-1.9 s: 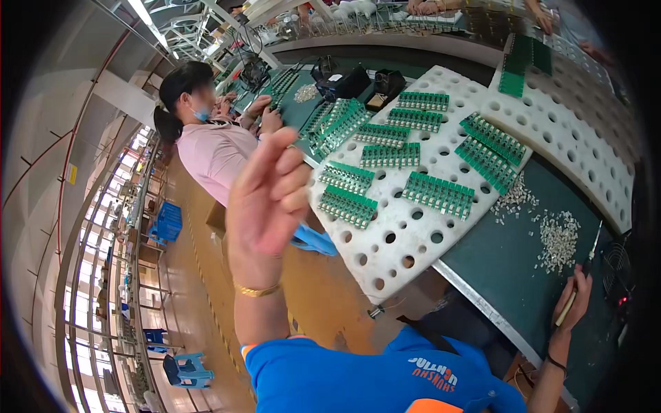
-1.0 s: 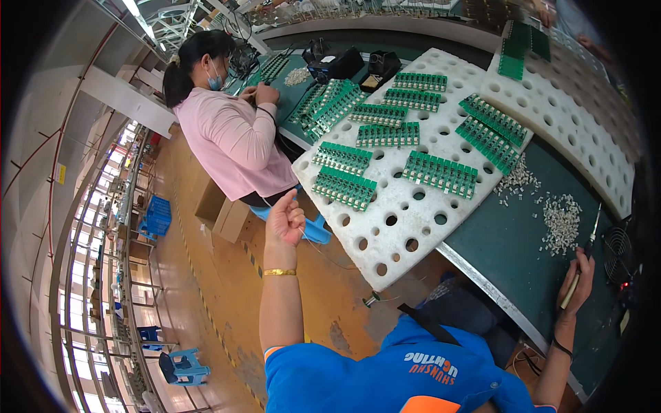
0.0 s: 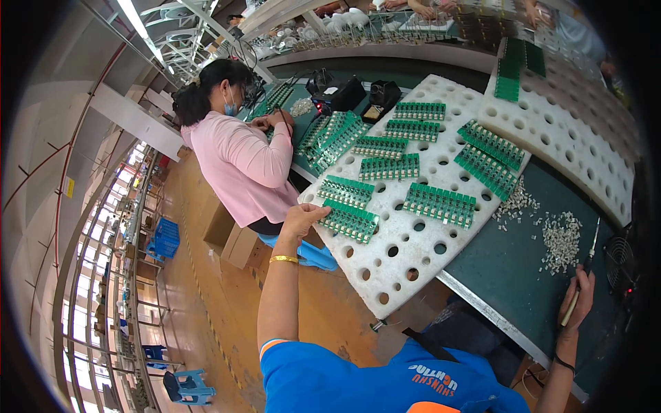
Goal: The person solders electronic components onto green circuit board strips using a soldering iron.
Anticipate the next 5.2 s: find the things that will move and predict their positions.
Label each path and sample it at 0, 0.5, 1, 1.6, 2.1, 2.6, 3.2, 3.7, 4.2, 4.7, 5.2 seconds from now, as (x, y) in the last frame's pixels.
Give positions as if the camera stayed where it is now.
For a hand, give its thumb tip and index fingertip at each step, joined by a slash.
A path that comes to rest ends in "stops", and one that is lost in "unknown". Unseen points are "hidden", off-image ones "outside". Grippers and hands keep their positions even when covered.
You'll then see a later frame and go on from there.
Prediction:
green circuit board strip: (348, 221) (345, 219) (358, 209) (556, 264) (578, 298) (575, 317) (563, 318) (562, 317) (570, 317) stops
soldering iron: (585, 274) (586, 274) (593, 276) (592, 327) (592, 337) (589, 352) (570, 359) (570, 353) (569, 355) (583, 354) (585, 332)
thin solder wire: hidden hidden hidden hidden (531, 296) (531, 296) (531, 296) (556, 362) (548, 291) (577, 272) (582, 281)
left hand: (330, 207)/(322, 214) (315, 205)/(312, 210) (318, 189)/(319, 190) (557, 230)/(549, 234) (571, 309)/(582, 307) (566, 338)/(572, 334) (540, 352)/(551, 350) (533, 357)/(542, 350) (541, 297)/(540, 318) (565, 274)/(562, 278) (563, 281)/(563, 281)
right hand: (578, 278)/(580, 269) (578, 275)/(581, 266) (582, 282)/(587, 271) (575, 328)/(586, 324) (570, 337)/(582, 330) (568, 350)/(585, 348) (551, 358)/(568, 354) (554, 354)/(568, 351) (556, 353)/(570, 349) (573, 355)/(588, 342) (586, 320)/(588, 320)

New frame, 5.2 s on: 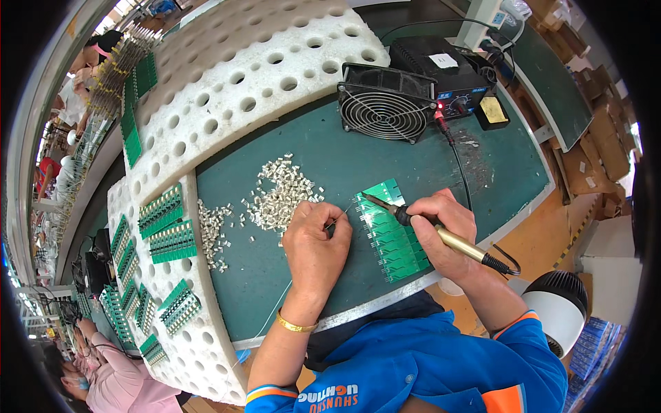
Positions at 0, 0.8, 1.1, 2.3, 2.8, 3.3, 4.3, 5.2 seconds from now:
soldering iron: (426, 227) (419, 230) (417, 232) (413, 248) (413, 247) (412, 247) (414, 235) (425, 228)
right hand: (409, 220)/(413, 215) (403, 226)/(407, 219) (400, 231)/(404, 221) (390, 254)/(403, 234) (389, 257)/(403, 234) (390, 257)/(404, 234) (395, 241)/(405, 224) (415, 253)/(418, 217)

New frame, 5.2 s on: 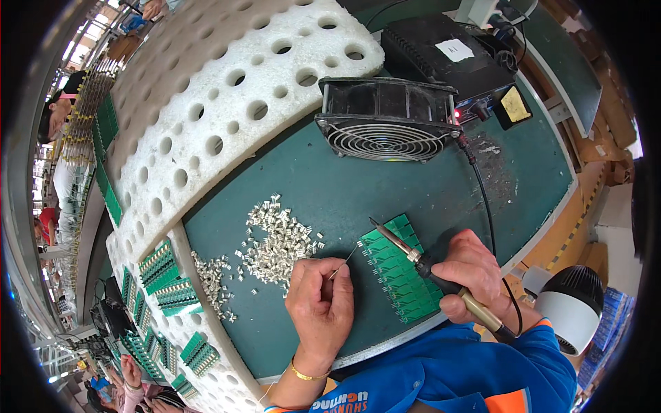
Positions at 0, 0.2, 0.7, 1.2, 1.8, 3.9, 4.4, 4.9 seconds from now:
soldering iron: (442, 280) (440, 276) (440, 287) (438, 289) (436, 290) (435, 301) stops
thin solder wire: (349, 256) (350, 257) (356, 257) (360, 259) (363, 259) (368, 258) (366, 258) (369, 263)
left hand: (347, 265)/(341, 268) (348, 267)/(342, 271) (353, 266)/(349, 272) (354, 267)/(352, 272) (358, 265)/(356, 272) (365, 263)/(363, 270) (361, 266)/(357, 271) (365, 270)/(364, 274)
right hand: (430, 308)/(434, 266) (427, 308)/(431, 263) (427, 305)/(431, 276) (426, 297)/(430, 280) (424, 295)/(429, 279) (417, 310)/(427, 289) (426, 310)/(435, 291) (425, 305)/(431, 292)

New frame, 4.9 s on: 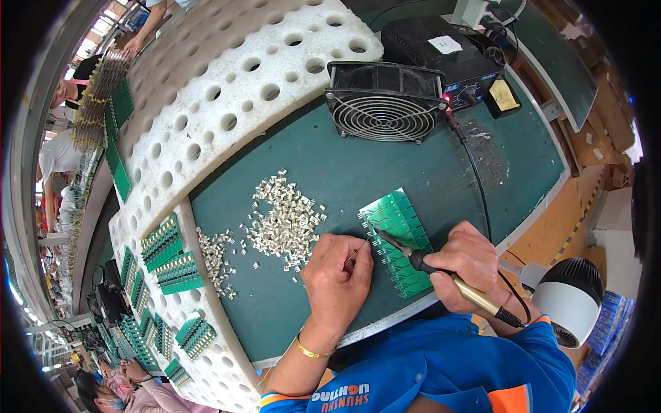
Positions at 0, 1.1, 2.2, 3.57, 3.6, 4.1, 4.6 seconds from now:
soldering iron: (437, 272) (437, 276) (435, 281) (450, 284) (450, 284) (423, 301) (417, 293)
left hand: (365, 246)/(363, 248) (366, 246)/(366, 248) (367, 245)/(367, 248) (351, 255)/(354, 254) (356, 263)/(360, 263) (407, 315)/(397, 304) (382, 316)/(377, 314)
right hand: (424, 275)/(429, 261) (427, 274)/(430, 265) (425, 282)/(429, 271) (437, 304)/(443, 275) (438, 309)/(442, 277) (414, 320)/(412, 308) (414, 307)/(415, 305)

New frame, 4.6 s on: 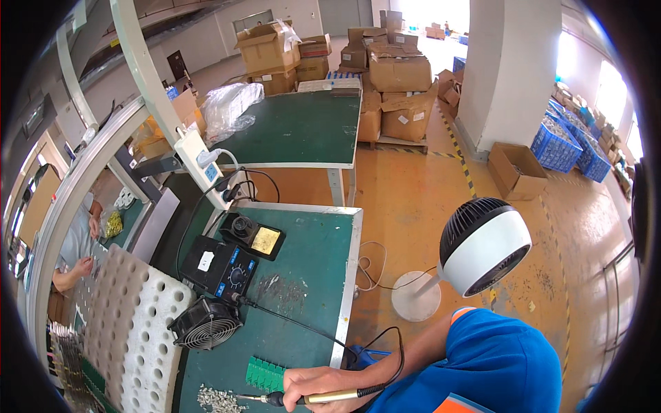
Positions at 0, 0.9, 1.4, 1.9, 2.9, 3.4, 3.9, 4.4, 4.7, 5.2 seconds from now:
soldering iron: (291, 400) (309, 369) (309, 380) (310, 380) (307, 379) (309, 381) (311, 383) (313, 385) stops
thin solder wire: hidden (303, 404) (283, 401) (281, 398) stops
left hand: outside outside (286, 407)/(285, 410) (285, 404)/(284, 407) stops
right hand: (305, 406)/(290, 407) (320, 388)/(306, 374) (309, 392)/(302, 380) (305, 385)/(299, 380) (303, 383)/(298, 380) (307, 384)/(298, 383) (309, 385)/(298, 385) (310, 388)/(300, 386) stops

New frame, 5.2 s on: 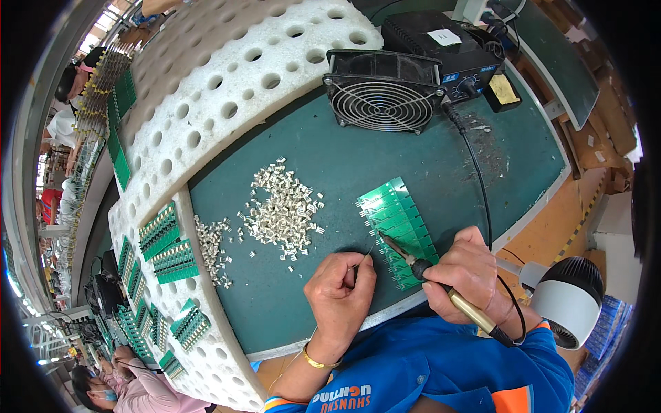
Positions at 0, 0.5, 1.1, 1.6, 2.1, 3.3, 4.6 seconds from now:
soldering iron: (436, 284) (439, 283) (444, 281) (449, 264) (451, 258) (447, 282) (442, 286)

